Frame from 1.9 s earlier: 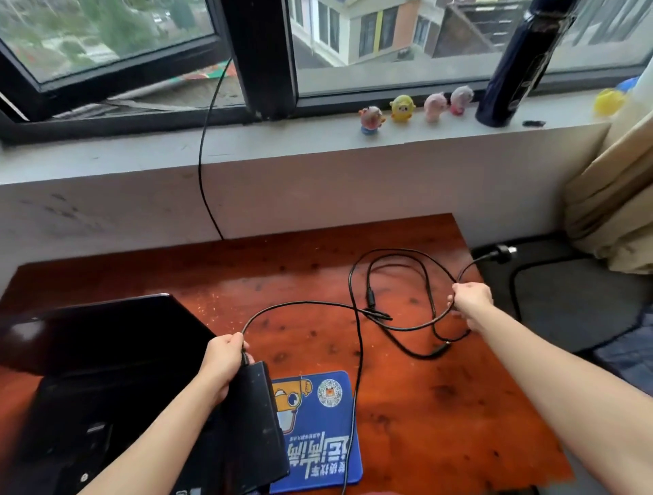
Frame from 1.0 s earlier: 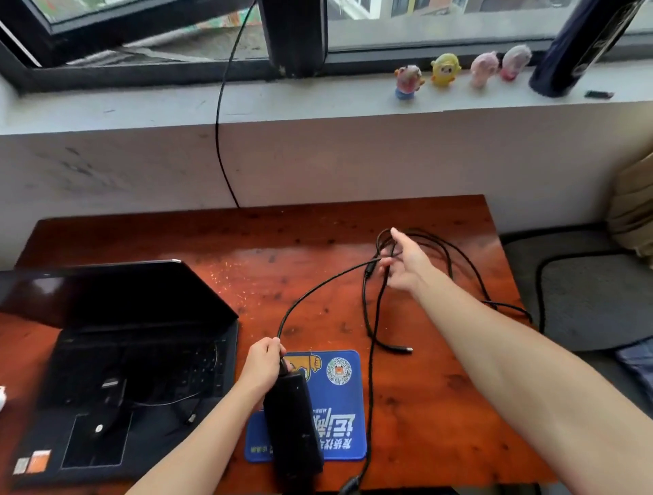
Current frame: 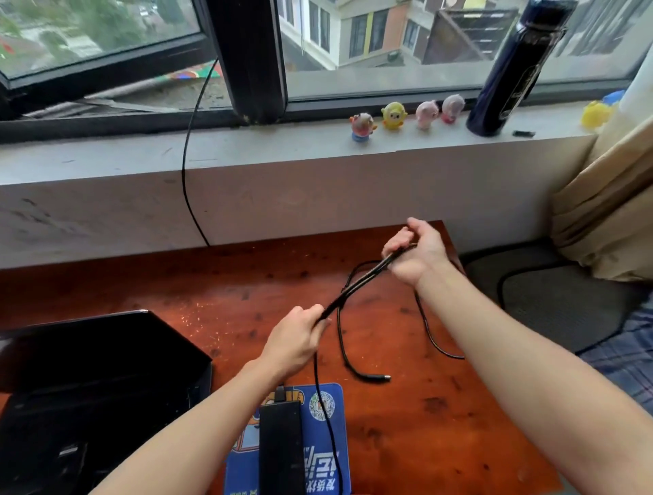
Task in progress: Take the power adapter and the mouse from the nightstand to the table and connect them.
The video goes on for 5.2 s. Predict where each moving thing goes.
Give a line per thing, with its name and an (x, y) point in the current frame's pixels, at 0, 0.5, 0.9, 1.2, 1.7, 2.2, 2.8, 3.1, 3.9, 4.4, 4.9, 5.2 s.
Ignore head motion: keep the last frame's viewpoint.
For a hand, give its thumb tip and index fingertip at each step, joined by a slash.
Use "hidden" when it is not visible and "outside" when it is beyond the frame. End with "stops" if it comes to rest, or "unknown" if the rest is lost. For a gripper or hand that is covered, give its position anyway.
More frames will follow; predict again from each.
black power adapter with cables: (282, 447) (284, 440) (282, 440) (279, 448) (281, 455) (273, 460) (324, 341) (342, 298) (329, 290) (282, 312) (221, 324) (191, 344)
left hand: (330, 319)/(319, 328) (326, 337)/(327, 294) (265, 332)/(286, 292) (311, 303)/(301, 260) (203, 240)/(205, 267) (183, 234)/(172, 238) (21, 181)/(8, 194) (14, 222)/outside outside/(10, 171) (24, 283)/(25, 291) (69, 255)/(72, 264) outside
right hand: (404, 222)/(412, 233) (411, 222)/(411, 234) (372, 256)/(373, 270) (351, 277)/(340, 284) (404, 281)/(401, 283) (248, 477)/(288, 391) (329, 359)/(332, 298) (356, 316)/(351, 280) (238, 341)/(229, 322) (261, 161)/(253, 195) (192, 135)/(169, 161) (94, 82)/(53, 110)

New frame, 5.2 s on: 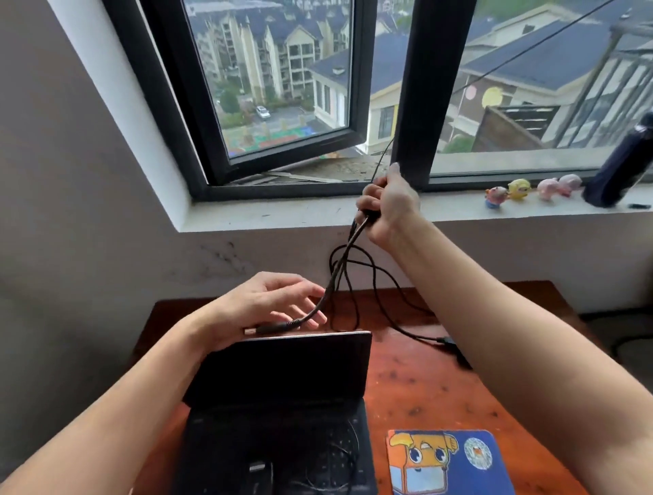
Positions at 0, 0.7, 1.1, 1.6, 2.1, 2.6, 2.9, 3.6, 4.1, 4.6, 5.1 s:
black power adapter with cables: (461, 352) (101, 426) (349, 390) (339, 376) (340, 364) (149, 347) (148, 345) (161, 321) (167, 317) (490, 348) (490, 348)
left hand: (316, 289)/(327, 299) outside (22, 444)/(16, 449) (80, 493)/outside (116, 465)/(129, 459) (156, 432)/(164, 428) (159, 432)/(167, 427) (163, 423)/(172, 421) (164, 425)/(170, 425) (169, 435)/(184, 427) (311, 389)/(321, 380)
right hand: (395, 166)/(381, 182) (164, 272)/(164, 279) (122, 439)/(121, 444) (107, 480)/(105, 488) (169, 453)/(180, 437) (176, 464)/(200, 427) (176, 465)/(200, 427) (177, 465)/(200, 427) (180, 466)/(202, 427) (219, 450)/(226, 435) (414, 407)/(414, 401)

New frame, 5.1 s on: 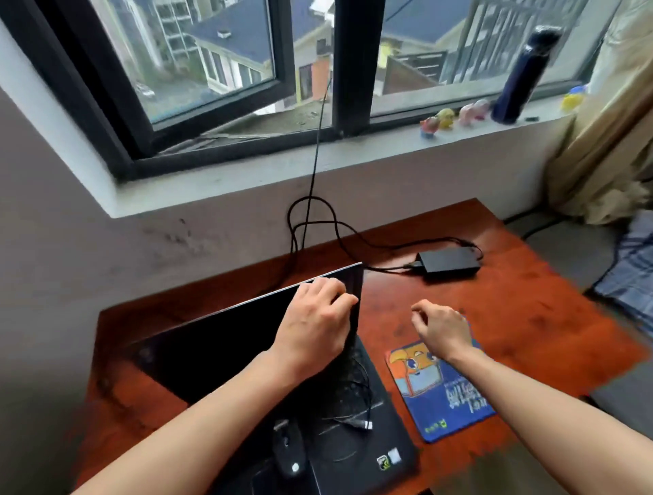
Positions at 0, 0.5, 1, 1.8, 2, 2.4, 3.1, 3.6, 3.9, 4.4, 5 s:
black power adapter with cables: (448, 263) (448, 263) (443, 247) (462, 236) (453, 252) (381, 255) (369, 239) (347, 252) (318, 265) (30, 329) (72, 394)
left hand: (341, 314)/(348, 304) (373, 250)/(362, 266) (325, 232)/(300, 202) (309, 148)/(304, 170) (295, 158)/(296, 183) (250, 164)/(253, 199) (206, 187)/(215, 229) (62, 220)/(63, 274) outside outside outside
right hand: (416, 314)/(413, 312) (372, 251)/(370, 241) (361, 160)/(363, 180) (425, 247)/(416, 233) (448, 275)/(429, 248) (375, 278)/(353, 253) (301, 218)/(290, 191) (210, 189)/(218, 205) (83, 283)/(97, 300) (71, 253)/(89, 275) outside

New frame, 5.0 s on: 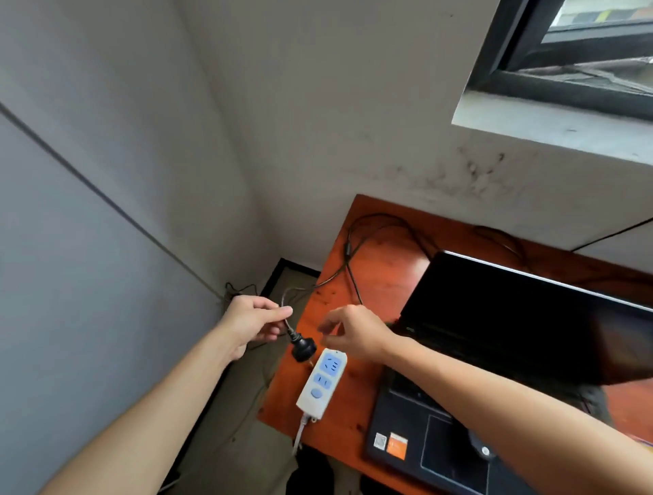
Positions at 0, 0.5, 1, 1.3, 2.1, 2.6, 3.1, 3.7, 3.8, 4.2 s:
black power adapter with cables: (347, 255) (354, 257) (356, 264) (357, 260) (360, 264) (359, 262) (359, 261) outside stops
left hand: (290, 315)/(282, 318) (312, 320)/(310, 331) (323, 415)/(308, 383) (325, 417)/(314, 377) (324, 415)/(313, 376) (323, 414)/(314, 375) (324, 414)/(315, 376) (308, 405)/(309, 386) (324, 407)/(326, 394) (471, 425)/(457, 394)
right hand: (324, 338)/(320, 334) (340, 364)/(348, 355) (358, 345)/(357, 345) (343, 359)/(339, 355) (331, 365)/(339, 364) (330, 365)/(330, 356) (331, 364)/(333, 359) (376, 370)/(375, 353) (424, 382)/(422, 364) (552, 473)/(565, 435)

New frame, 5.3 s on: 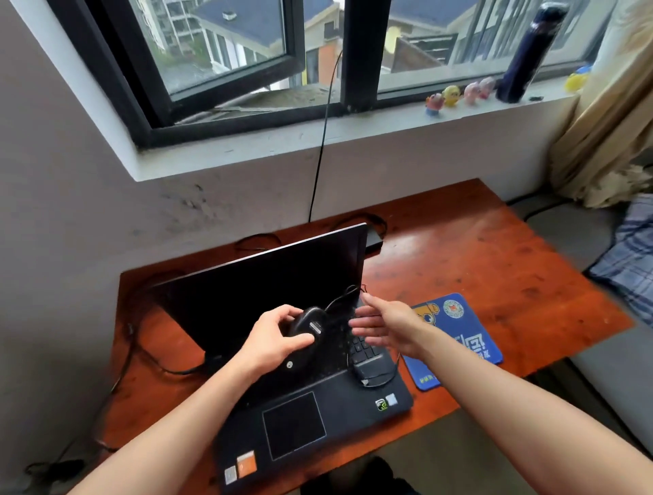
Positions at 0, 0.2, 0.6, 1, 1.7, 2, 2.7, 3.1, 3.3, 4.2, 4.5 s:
black wired mouse: (304, 333) (321, 337) (369, 307) (428, 300) (454, 331) (455, 336) (448, 330) (451, 328) (451, 329) (473, 295) (472, 299)
left hand: (313, 339)/(308, 318) (328, 351)/(322, 329) (368, 316)/(359, 300) (425, 299)/(416, 293) (460, 356)/(443, 327) (456, 357)/(436, 332) (441, 347)/(432, 340) (409, 311)/(406, 309) (392, 254)/(396, 259) (406, 180)/(412, 169) (370, 185)/(362, 193)
right hand: (362, 296)/(354, 316) (362, 277)/(353, 286) (441, 204)/(442, 193) (478, 230)/(480, 233) (449, 287)/(446, 291) (448, 300)/(456, 303) (445, 323)/(440, 314) (425, 228)/(423, 229) (435, 239)/(427, 244) (436, 233)/(424, 218) (447, 177)/(460, 190)

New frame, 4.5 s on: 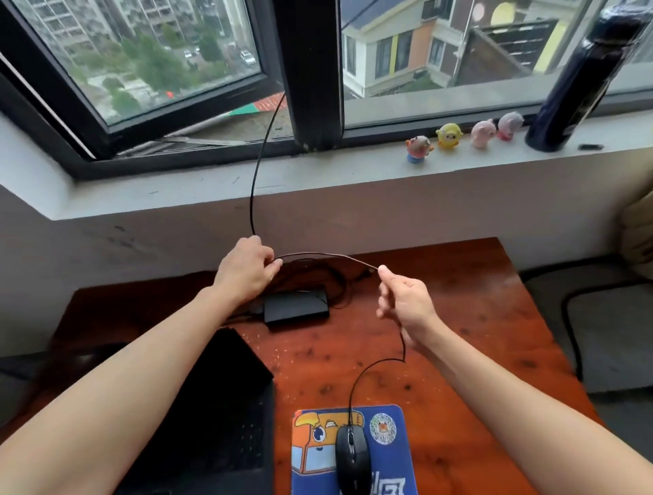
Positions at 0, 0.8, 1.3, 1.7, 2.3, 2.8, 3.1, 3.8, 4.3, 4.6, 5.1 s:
black wired mouse: (353, 461) (352, 486) outside outside (335, 473) (343, 458) (342, 464) (346, 469) (355, 475) (354, 473) (361, 469)
left hand: (279, 261)/(268, 270) (252, 268)/(247, 290) (214, 298)/(206, 316) (114, 243)/(125, 246) (137, 219)/(131, 226) (147, 282)/(155, 281) (140, 267)/(143, 258) (258, 434)/(264, 441) (258, 446)/(260, 456) (238, 436)/(241, 438) (241, 448)/(227, 423)
right hand: (379, 269)/(384, 295) (302, 297)/(298, 279) (331, 260)/(330, 278) (328, 246)/(343, 218) (282, 295)/(290, 316) (336, 320)/(341, 337) (295, 326)/(296, 345) (299, 367)/(298, 382) (278, 440)/(275, 422) (286, 420)/(286, 409) (289, 401)/(284, 394)

